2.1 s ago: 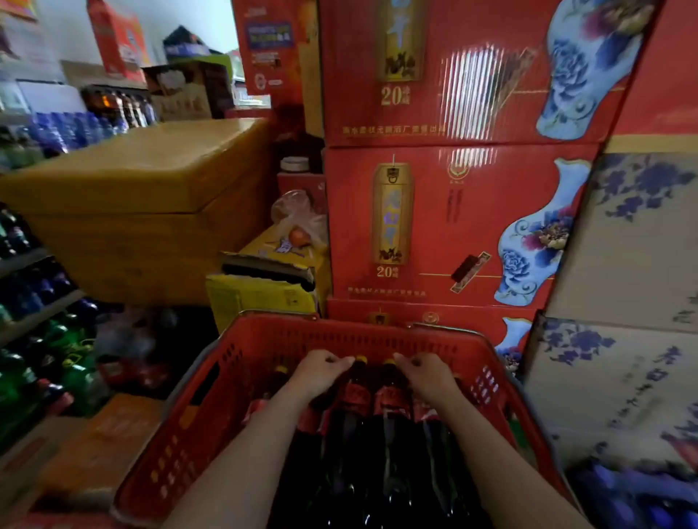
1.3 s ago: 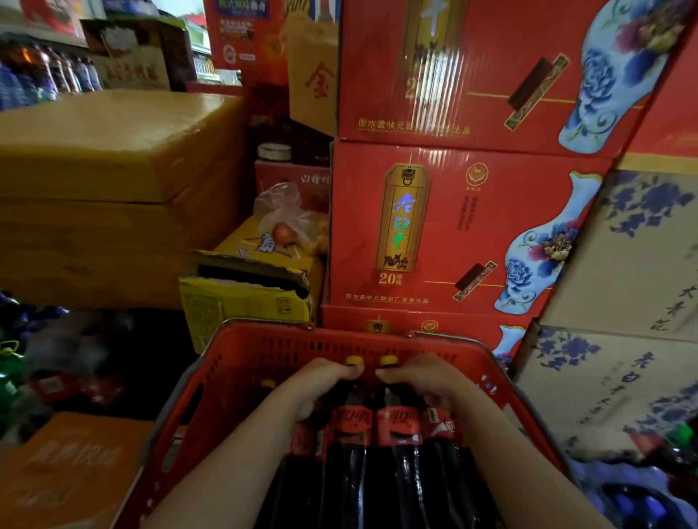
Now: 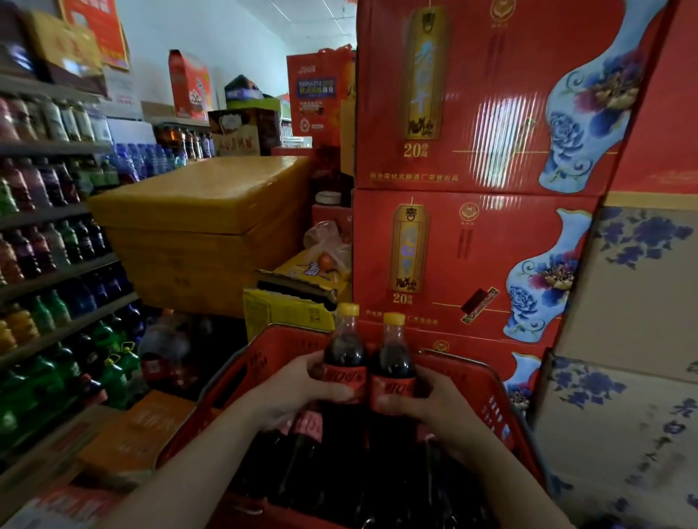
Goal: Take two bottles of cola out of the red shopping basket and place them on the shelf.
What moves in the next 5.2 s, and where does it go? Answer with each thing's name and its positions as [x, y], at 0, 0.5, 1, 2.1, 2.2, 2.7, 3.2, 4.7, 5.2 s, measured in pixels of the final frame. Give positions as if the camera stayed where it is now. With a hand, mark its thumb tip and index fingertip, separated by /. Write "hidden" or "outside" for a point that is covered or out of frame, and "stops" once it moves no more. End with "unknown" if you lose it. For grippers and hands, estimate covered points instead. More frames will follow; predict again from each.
cola bottle with yellow cap, black lettering: [344, 398] [202, 366] hidden hidden hidden outside outside outside outside
cola bottle with yellow cap, black lettering: [392, 408] [261, 356] outside hidden outside outside outside outside outside
left hand: [347, 401]/[354, 372] [212, 355]/[210, 323] outside unknown
right hand: [379, 406]/[382, 377] [254, 345]/[253, 327] outside unknown

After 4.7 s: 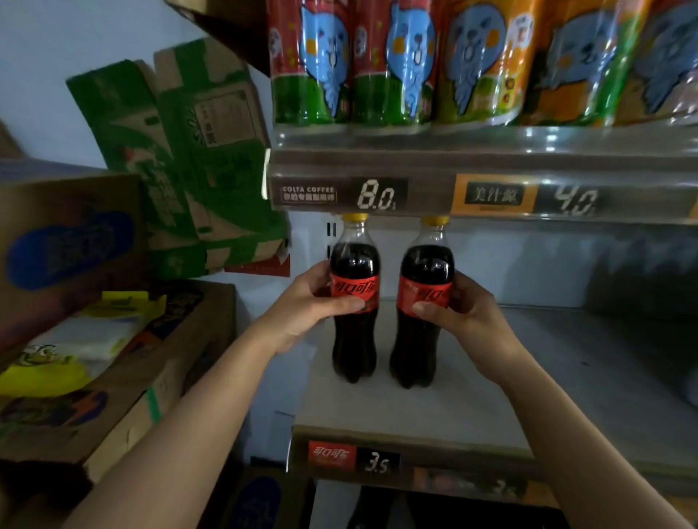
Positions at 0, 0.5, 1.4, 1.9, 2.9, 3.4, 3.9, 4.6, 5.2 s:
cola bottle with yellow cap, black lettering: [354, 303] [357, 297] [360, 256] [361, 254] [371, 256] stops
cola bottle with yellow cap, black lettering: [422, 305] [421, 302] [406, 259] [403, 256] [403, 256] [407, 266] [407, 266] [407, 266] hidden
left hand: [362, 308]/[358, 269] [359, 350]/[353, 315] [361, 294]/[357, 271] [363, 291]/[358, 269] [350, 281]/[338, 272] [355, 316]/[358, 318] outside unknown
right hand: [414, 311]/[418, 279] [408, 358]/[420, 323] [386, 294]/[408, 279] [384, 289]/[407, 274] [394, 283]/[421, 273] [419, 310]/[417, 320] outside unknown

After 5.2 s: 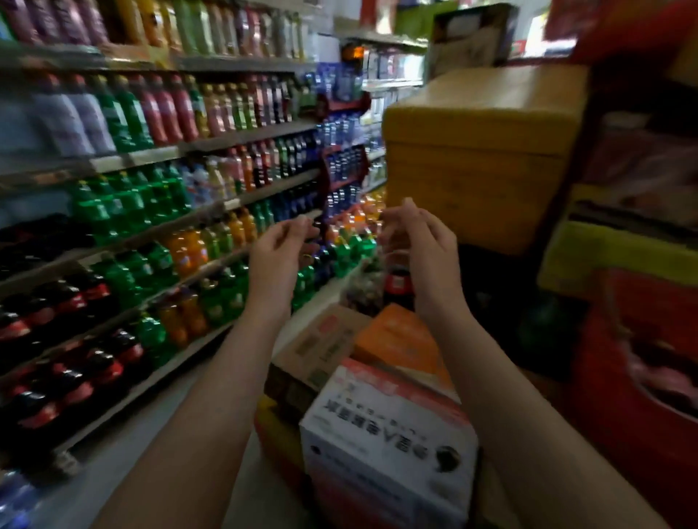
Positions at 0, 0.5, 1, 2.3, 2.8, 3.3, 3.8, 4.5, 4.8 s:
left hand: [300, 215]/[315, 221] outside outside outside outside outside outside unknown
right hand: [408, 201]/[381, 220] outside outside outside outside outside outside unknown

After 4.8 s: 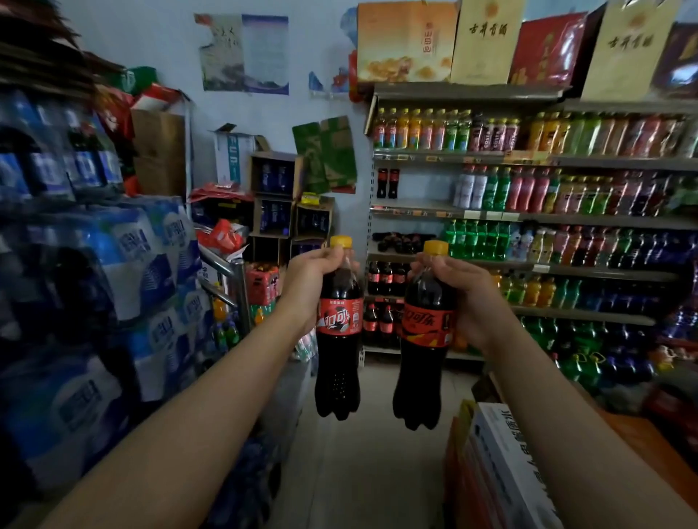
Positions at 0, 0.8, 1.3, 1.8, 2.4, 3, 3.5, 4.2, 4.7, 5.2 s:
cola bottle with yellow cap, white lettering: [339, 328] [380, 276] [399, 234] [389, 214] [394, 194] [398, 177] [395, 181] [396, 183] [401, 184] [406, 182]
cola bottle with yellow cap, red-orange label: [425, 336] [430, 287] [433, 244] [413, 217] [411, 196] [410, 178] [409, 183] [412, 185] [417, 185] [421, 184]
left hand: [342, 251]/[352, 258] [380, 236]/[387, 239] [397, 207]/[401, 209] [390, 193]/[393, 196] [394, 175]/[397, 177] [399, 168]/[402, 165] [397, 167]/[400, 167] [398, 196]/[396, 190] [402, 196]/[401, 191] [406, 194]/[404, 190]
right hand: [433, 264]/[417, 262] [434, 246]/[426, 246] [435, 216]/[430, 215] [416, 196]/[412, 196] [414, 179]/[410, 179] [415, 169]/[412, 167] [413, 168]/[409, 168] [404, 192]/[411, 185] [411, 194]/[415, 187] [417, 191]/[421, 186]

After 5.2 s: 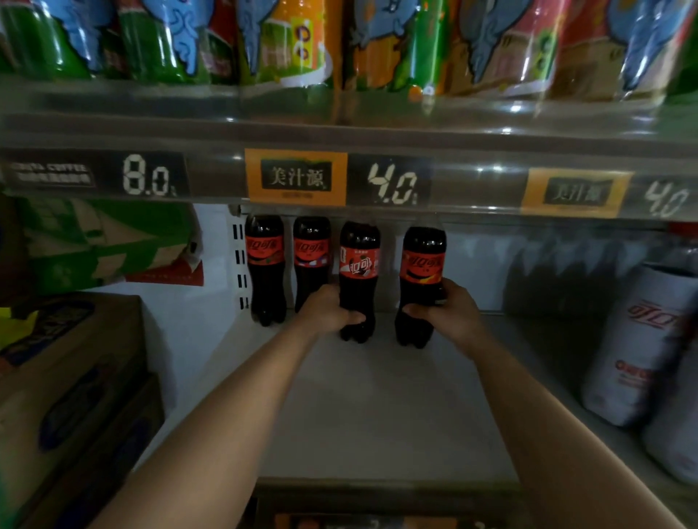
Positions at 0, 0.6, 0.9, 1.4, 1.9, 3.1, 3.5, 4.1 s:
cola bottle with yellow cap, white lettering: [359, 273] [370, 266] [370, 266] [374, 264] [381, 265] stops
cola bottle with yellow cap, red-orange label: [421, 277] [436, 268] [440, 267] [440, 268] [445, 268] stops
left hand: [364, 320]/[354, 293] [372, 309]/[363, 281] [369, 309]/[365, 284] [372, 308]/[361, 278] [383, 310]/[366, 281] [343, 294]/[323, 287] [331, 301]/[303, 286] [333, 302]/[316, 290]
right hand: [406, 312]/[418, 284] [425, 296]/[437, 273] [430, 297]/[440, 274] [432, 296]/[444, 274] [435, 295]/[447, 274] [437, 306]/[469, 277] [434, 303]/[478, 273] [444, 317]/[480, 296]

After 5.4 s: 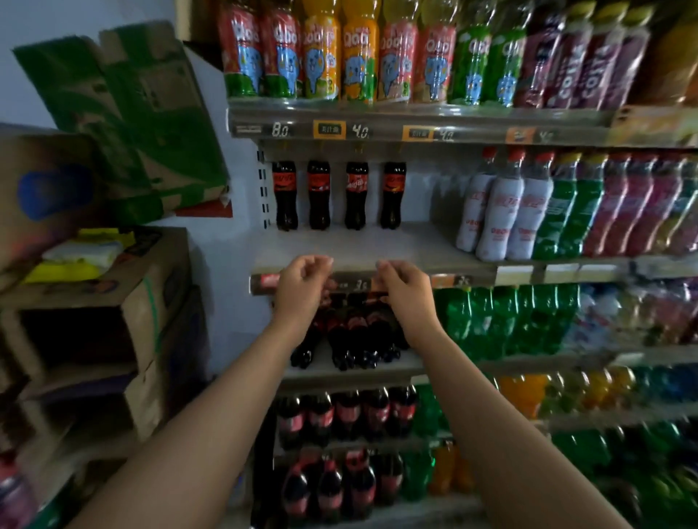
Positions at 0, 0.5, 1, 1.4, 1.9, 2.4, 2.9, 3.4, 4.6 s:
left hand: [328, 259]/[330, 262] outside unknown
right hand: [379, 260]/[373, 273] outside unknown

